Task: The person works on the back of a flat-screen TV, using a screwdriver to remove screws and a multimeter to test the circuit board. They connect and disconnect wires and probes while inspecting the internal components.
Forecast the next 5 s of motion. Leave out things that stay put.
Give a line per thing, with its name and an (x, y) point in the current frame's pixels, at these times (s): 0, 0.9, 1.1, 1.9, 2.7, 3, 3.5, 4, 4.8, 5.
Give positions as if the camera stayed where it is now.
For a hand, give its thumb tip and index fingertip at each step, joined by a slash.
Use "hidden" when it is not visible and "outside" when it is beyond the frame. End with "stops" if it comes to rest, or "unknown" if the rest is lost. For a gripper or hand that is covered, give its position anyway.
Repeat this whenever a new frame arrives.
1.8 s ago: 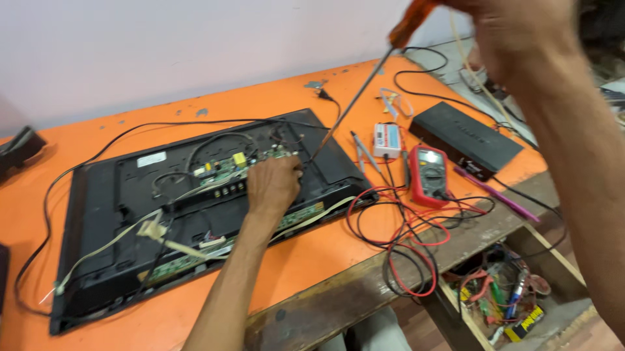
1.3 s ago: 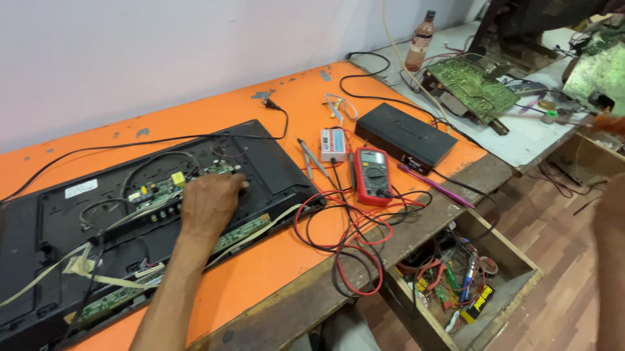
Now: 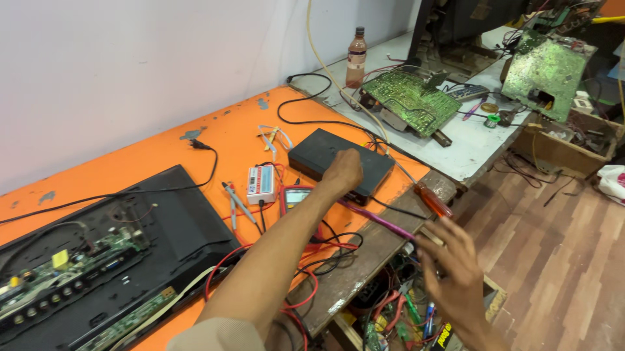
open black flat-screen TV: (88, 273) (88, 273) (88, 273) (88, 273) (88, 273) (88, 273) (88, 273) (88, 273) (66, 282) (68, 280)
left hand: (355, 168)/(353, 168) (346, 208)/(352, 179) (147, 291)/(146, 267) outside (29, 260)/(16, 262) (25, 257)/(12, 259) (20, 254)/(5, 260) (9, 261)/(8, 260) (15, 265)/(11, 260) (15, 263)/(13, 264)
right hand: (420, 252)/(417, 240) (435, 294)/(427, 276) (359, 294)/(349, 279) (180, 349)/(171, 341) (196, 334)/(186, 328) (197, 332)/(187, 325) (200, 328)/(190, 321) (162, 284)/(155, 263) (156, 263)/(158, 243) (158, 261)/(161, 241)

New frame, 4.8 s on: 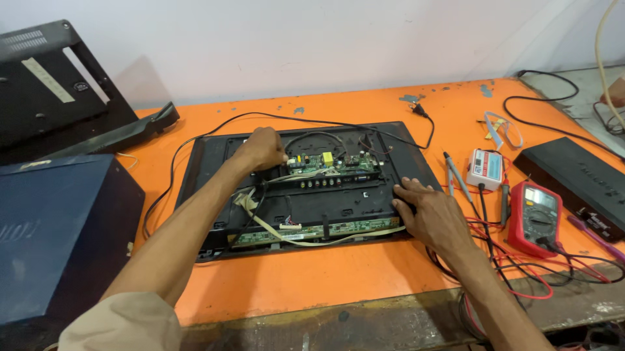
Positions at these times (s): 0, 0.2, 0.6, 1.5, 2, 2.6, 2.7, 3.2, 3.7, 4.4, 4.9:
black perforated port bracket: (322, 182) (322, 182) (322, 182) (322, 182) (322, 182) (322, 182) (322, 182) (322, 182) (322, 191) (322, 193) (328, 195)
left hand: (284, 159)/(281, 155) (285, 158)/(282, 158) (287, 162)/(281, 159) (283, 162)/(272, 163) (285, 168)/(272, 175) (281, 169)/(268, 172) (263, 167)/(255, 166) (252, 195)/(259, 183) (254, 195)/(253, 193) (261, 200)/(257, 201) (261, 209)/(259, 209)

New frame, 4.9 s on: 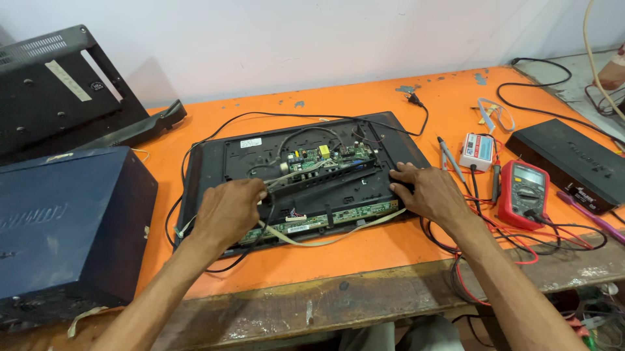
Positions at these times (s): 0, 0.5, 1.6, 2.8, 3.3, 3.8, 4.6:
black perforated port bracket: (321, 178) (314, 181) outside (93, 114) (110, 29) (13, 98) outside
black power cord: (247, 113) (247, 113) (144, 213) (165, 143) (150, 163) outside (21, 186)
left hand: (258, 195)/(257, 195) (254, 190)/(254, 189) outside outside outside/(14, 30) unknown
right hand: (395, 187)/(396, 174) (373, 170)/(369, 158) (345, 269)/(346, 229) (384, 61)/(390, 66) outside outside (19, 182)/outside

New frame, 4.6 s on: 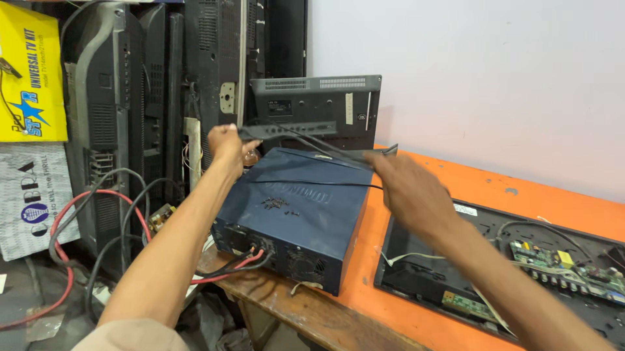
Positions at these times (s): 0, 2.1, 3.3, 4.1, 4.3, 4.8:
open black flat-screen TV: (522, 278) (522, 278) (522, 278) (522, 278) (522, 278) (586, 299)
black perforated port bracket: (291, 131) hidden hidden hidden hidden (368, 174)
black power cord: (327, 166) hidden hidden hidden hidden (493, 218)
right hand: (381, 177)/(368, 155) outside outside outside outside outside

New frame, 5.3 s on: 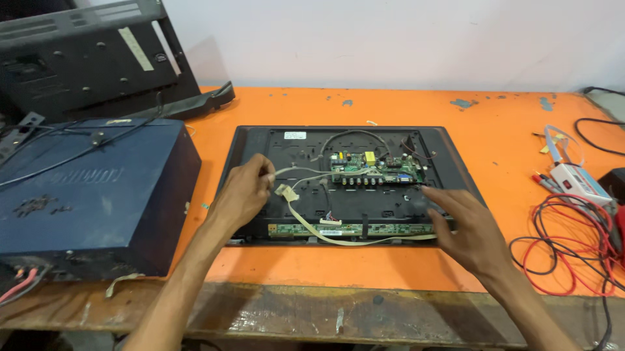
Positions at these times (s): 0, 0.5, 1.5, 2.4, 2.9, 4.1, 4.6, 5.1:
taped beige ribbon cable: (286, 192) (324, 188) (310, 190) (312, 182) (312, 184) (317, 187) (318, 187) (321, 190)
left hand: (272, 177)/(273, 175) (337, 173)/(339, 168) (323, 169)/(322, 167) (322, 170)/(323, 168) (317, 174)/(317, 171) (319, 188)/(314, 185) (317, 191)/(315, 186) (318, 208)/(317, 188)
right hand: (431, 212)/(426, 188) (379, 176)/(371, 165) (378, 178)/(383, 172) (378, 168)/(382, 169) (381, 168)/(385, 168) (393, 168)/(387, 167) (386, 172)/(384, 170) (395, 167)/(396, 171)

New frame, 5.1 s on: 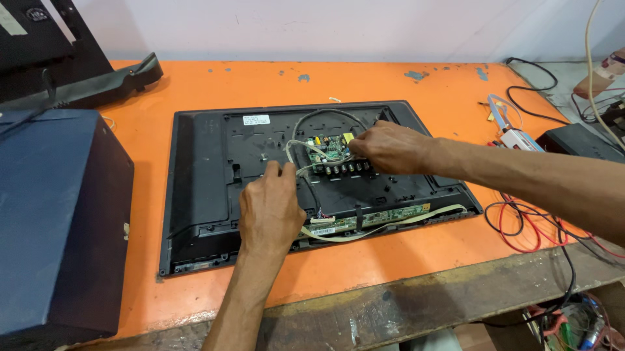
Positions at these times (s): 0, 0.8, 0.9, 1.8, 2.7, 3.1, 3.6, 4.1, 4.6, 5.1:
small white tester box: (522, 142) (522, 142) (522, 142) (522, 142) (522, 142) (522, 142) (522, 142) (522, 142) (493, 136) (506, 130)
tangled red and black test leads: (525, 216) (525, 216) (525, 216) (525, 216) (525, 216) (525, 216) (525, 216) (525, 216) (525, 216) (507, 117)
taped beige ribbon cable: (286, 180) (270, 191) (268, 192) (268, 190) (251, 192) (271, 186) stops
left hand: (288, 203)/(286, 181) (341, 165)/(342, 159) (339, 166)/(340, 163) (333, 164)/(337, 164) (328, 163)/(330, 166) (348, 156)/(353, 145) (368, 151)/(370, 153) (318, 179)/(322, 173) (337, 160)/(334, 156) (351, 156)/(349, 158)
right hand: (366, 148)/(367, 152) (372, 159)/(364, 153) (372, 159)/(365, 152) (371, 159)/(363, 151) (360, 159)/(353, 153) (393, 141)/(384, 131) (412, 185)/(408, 169) (443, 185)/(443, 170) (468, 146)/(482, 148) (488, 124)/(487, 126)

